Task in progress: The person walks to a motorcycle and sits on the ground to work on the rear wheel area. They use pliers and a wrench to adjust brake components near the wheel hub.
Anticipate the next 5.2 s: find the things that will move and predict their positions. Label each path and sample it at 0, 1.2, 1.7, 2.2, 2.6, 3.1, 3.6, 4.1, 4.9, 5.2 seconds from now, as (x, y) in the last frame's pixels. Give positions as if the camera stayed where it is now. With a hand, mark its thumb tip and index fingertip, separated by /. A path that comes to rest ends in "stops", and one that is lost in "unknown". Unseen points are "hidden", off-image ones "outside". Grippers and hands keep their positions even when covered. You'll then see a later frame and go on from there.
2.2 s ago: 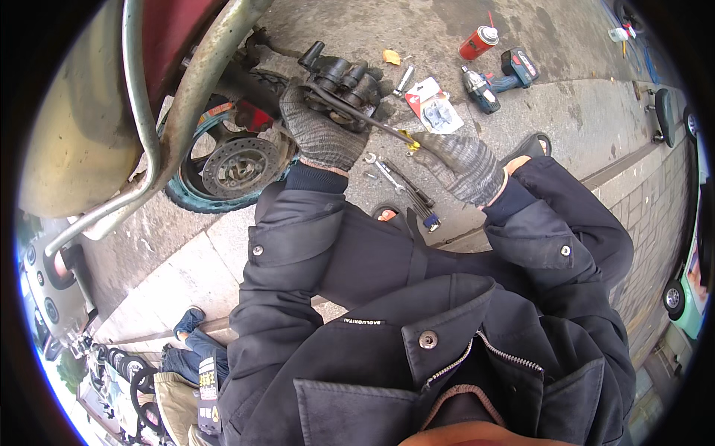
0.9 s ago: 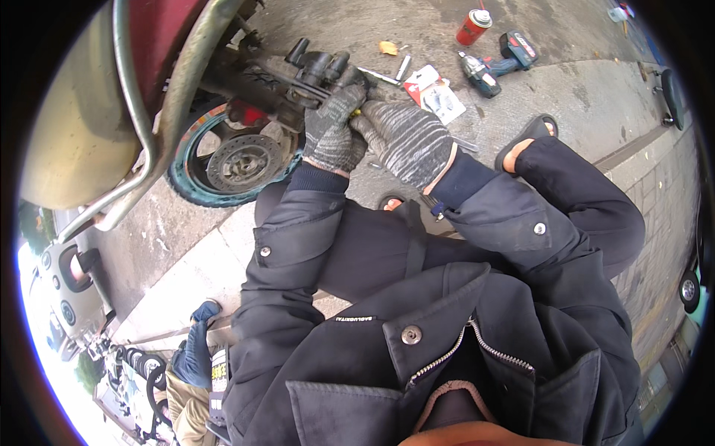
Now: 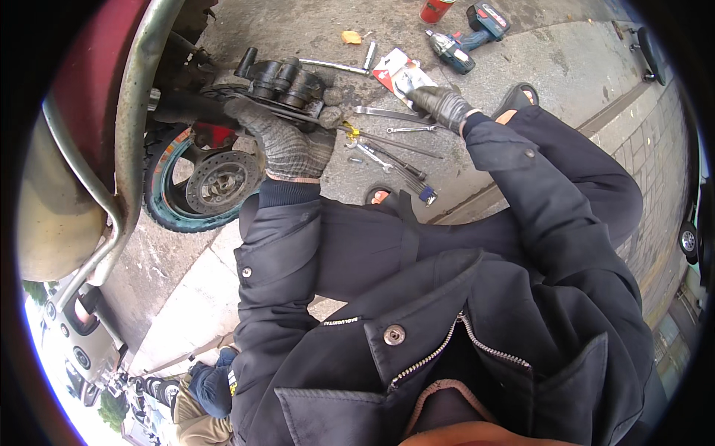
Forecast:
long thin screwdriver with yellow band: (354, 133) (338, 148) (339, 148) (350, 136) (350, 133) (348, 131) (351, 126) (343, 129) (335, 132) (329, 137)
flat curved steel tire lever: (393, 114) (389, 117) (389, 121) (421, 42) (401, 111) (372, 99) (355, 84) (335, 113) (296, 219) (327, 205)
left hand: (220, 108)/(275, 70) (219, 111)/(280, 80) (225, 107)/(282, 81) (235, 100)/(289, 70) (236, 97)/(292, 69) (243, 94)/(293, 67) (231, 87)/(293, 59) (247, 73)/(280, 60) (257, 75)/(263, 78) (277, 86)/(267, 78)
right hand: (408, 98)/(410, 101) (413, 122)/(415, 112) (412, 119)/(412, 117) (454, 66)/(445, 52) (434, 133)/(431, 109) (414, 106)/(403, 88) (407, 92)/(408, 70) (373, 140)/(378, 116) (351, 382)/(397, 355) (395, 364)/(431, 316)

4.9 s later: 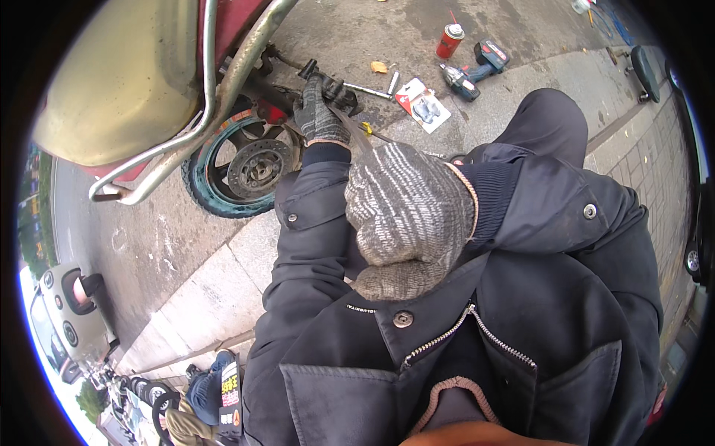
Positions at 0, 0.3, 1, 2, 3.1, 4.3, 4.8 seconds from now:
long thin screwdriver with yellow band: (366, 128) (362, 131) (359, 131) (345, 143) (368, 137) (352, 176) hidden
flat curved steel tire lever: (353, 129) (376, 122) (388, 109) (346, 152) (385, 77) (398, 115) (373, 128)
black brake caliper with bracket: (333, 90) (330, 96) (326, 91) (319, 99) (323, 89) (311, 101) (295, 112)
left hand: (313, 75)/(316, 79) (328, 86)/(319, 80) (330, 93)/(322, 83) (325, 99)/(318, 89) (344, 99)/(319, 82) (273, 102)/(304, 96) (275, 130)/(273, 132)
right hand: (375, 277)/(418, 237) (417, 246)/(444, 210) (421, 224)/(439, 194) (342, 272)/(343, 258) (492, 32)/(468, 46) (445, 123)/(422, 108) (413, 138)/(398, 129)

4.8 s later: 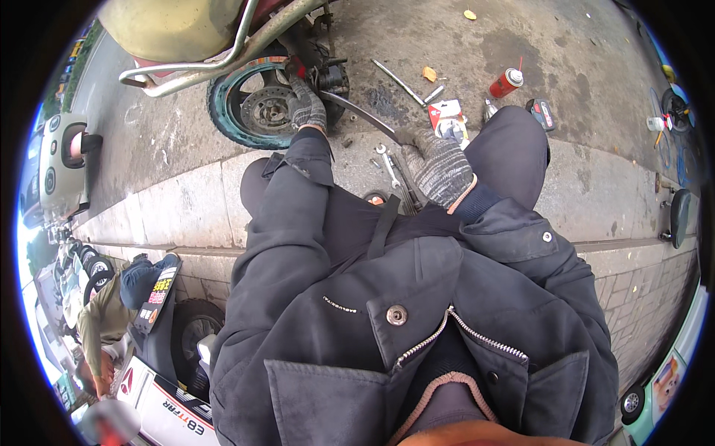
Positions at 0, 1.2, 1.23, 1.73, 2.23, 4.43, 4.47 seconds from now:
long thin screwdriver with yellow band: hidden (318, 146) (320, 146) hidden hidden (353, 155) (353, 156)
flat curved steel tire lever: (378, 123) (346, 147) (340, 146) (312, 155) (282, 189) hidden hidden
black brake caliper with bracket: (331, 77) (336, 78) (338, 78) (339, 77) (335, 80) (338, 63) (338, 62)
left hand: (305, 84)/(303, 85) (331, 118)/(327, 115) (332, 118)/(326, 114) (332, 107)/(328, 101) (333, 115)/(326, 106) (366, 160)/(367, 164) (368, 163)/(368, 166)
right hand: (408, 148)/(401, 134) (333, 166)/(339, 168) (329, 161)/(333, 166) (291, 197)/(295, 158) (273, 172)/(277, 159) (338, 77)/(352, 54) (337, 77)/(350, 58)

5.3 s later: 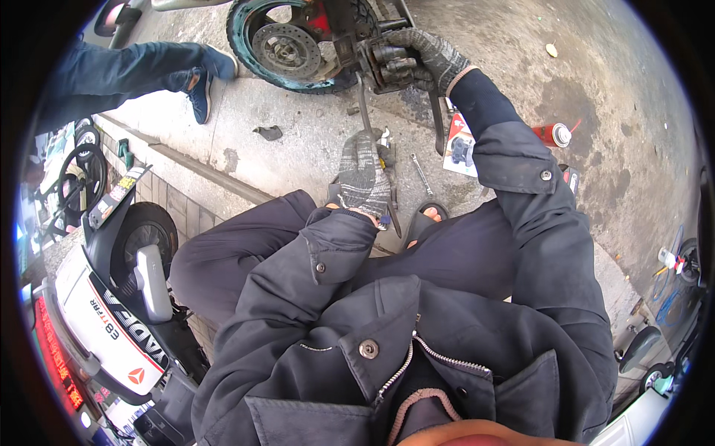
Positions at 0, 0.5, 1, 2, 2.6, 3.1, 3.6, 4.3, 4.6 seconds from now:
long thin screwdriver with yellow band: (370, 132) (377, 124) (378, 121) (397, 130) (388, 132) (402, 135) (390, 141) (364, 107) (363, 111)
flat curved steel tire lever: (437, 114) (440, 114) (439, 111) (432, 120) (512, 61) (512, 100) (444, 103) (415, 119) (399, 122)
black brake caliper with bracket: (390, 62) (393, 63) (392, 62) (388, 66) (387, 58) (392, 53) (379, 50) (363, 45) (358, 44)
left hand: (365, 135)/(380, 134) (376, 133)/(389, 134) (379, 134)/(390, 134) (370, 89)/(375, 86) (381, 80)/(383, 79) (393, 79)/(394, 78) (401, 78)/(389, 66) (362, 64)/(354, 56) (352, 60)/(340, 65)
right hand: (390, 35)/(381, 43) (388, 37)/(381, 49) (387, 36)/(378, 47) (387, 34)/(379, 41) (520, 5)/(518, 4) (528, 65)/(495, 64) (435, 90)/(406, 85) (389, 105)/(383, 95) (366, 105)/(370, 96)

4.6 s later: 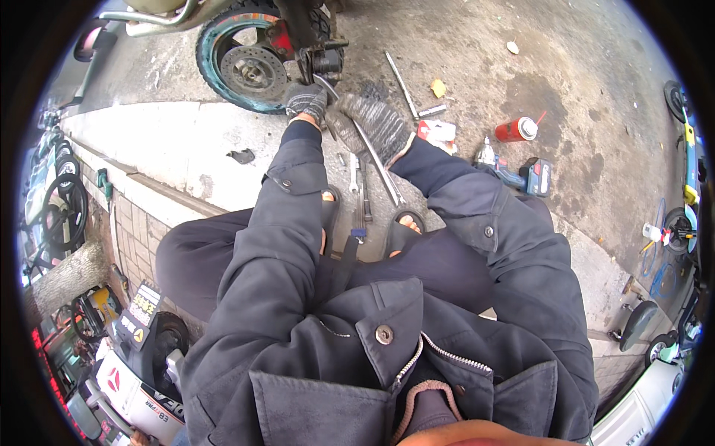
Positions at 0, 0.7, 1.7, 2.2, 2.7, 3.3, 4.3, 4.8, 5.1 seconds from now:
flat curved steel tire lever: (363, 136) (347, 156) (339, 151) (319, 158) (299, 155) (267, 136) (251, 117) (244, 114) (244, 108)
black brake caliper with bracket: (322, 61) (331, 61) (337, 61) (334, 62) (325, 61) (331, 71) (337, 76) stops
left hand: (316, 78)/(306, 84) (328, 79)/(314, 82) (328, 79)/(316, 82) (320, 90)/(312, 90) (312, 172)/(311, 173) (271, 151)/(264, 158) (250, 137)/(246, 134) (232, 132)/(233, 116) (233, 124)/(225, 111)
right hand: (330, 123)/(334, 113) (327, 127)/(321, 122) (317, 107)/(319, 111) (306, 93)/(304, 103) (322, 88)/(318, 94) (313, 93)/(318, 91) (310, 100)/(317, 89) (310, 100)/(317, 85) (314, 94)/(318, 87)

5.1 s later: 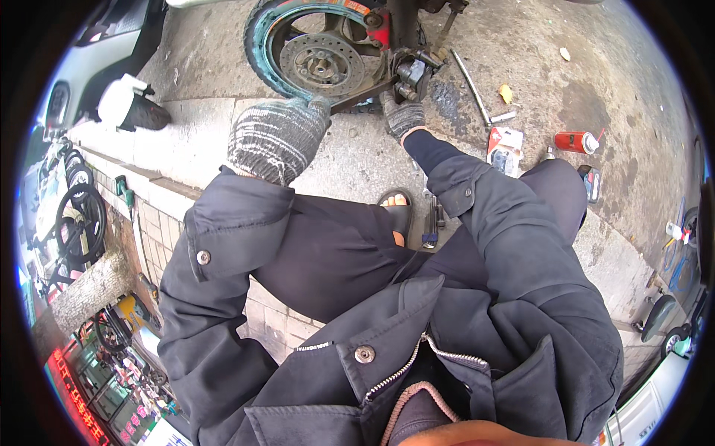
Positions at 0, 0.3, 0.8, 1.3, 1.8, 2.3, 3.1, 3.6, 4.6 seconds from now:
flat curved steel tire lever: (335, 108) (330, 108) (327, 105) (348, 114) (361, 101) (348, 99) (346, 104) (347, 115) (351, 138)
black brake caliper with bracket: (410, 74) (409, 79) (406, 77) (427, 82) (428, 75) (418, 78) (420, 84) (414, 84) (396, 85)
left hand: (322, 127)/(308, 110) (316, 120)/(298, 116) (314, 120)/(295, 114) (337, 124)/(318, 122) (357, 108)/(339, 99) (348, 108)/(326, 99) (346, 104)/(326, 92) (350, 94)/(339, 77) (331, 79)/(347, 27)
right hand: (384, 92)/(386, 84) (381, 92)/(385, 88) (383, 91)/(383, 87) (408, 110)/(411, 97) (414, 98)/(428, 80) (410, 97)/(423, 82) (411, 100)/(418, 85) (423, 107)/(417, 99) (388, 93)/(392, 91)

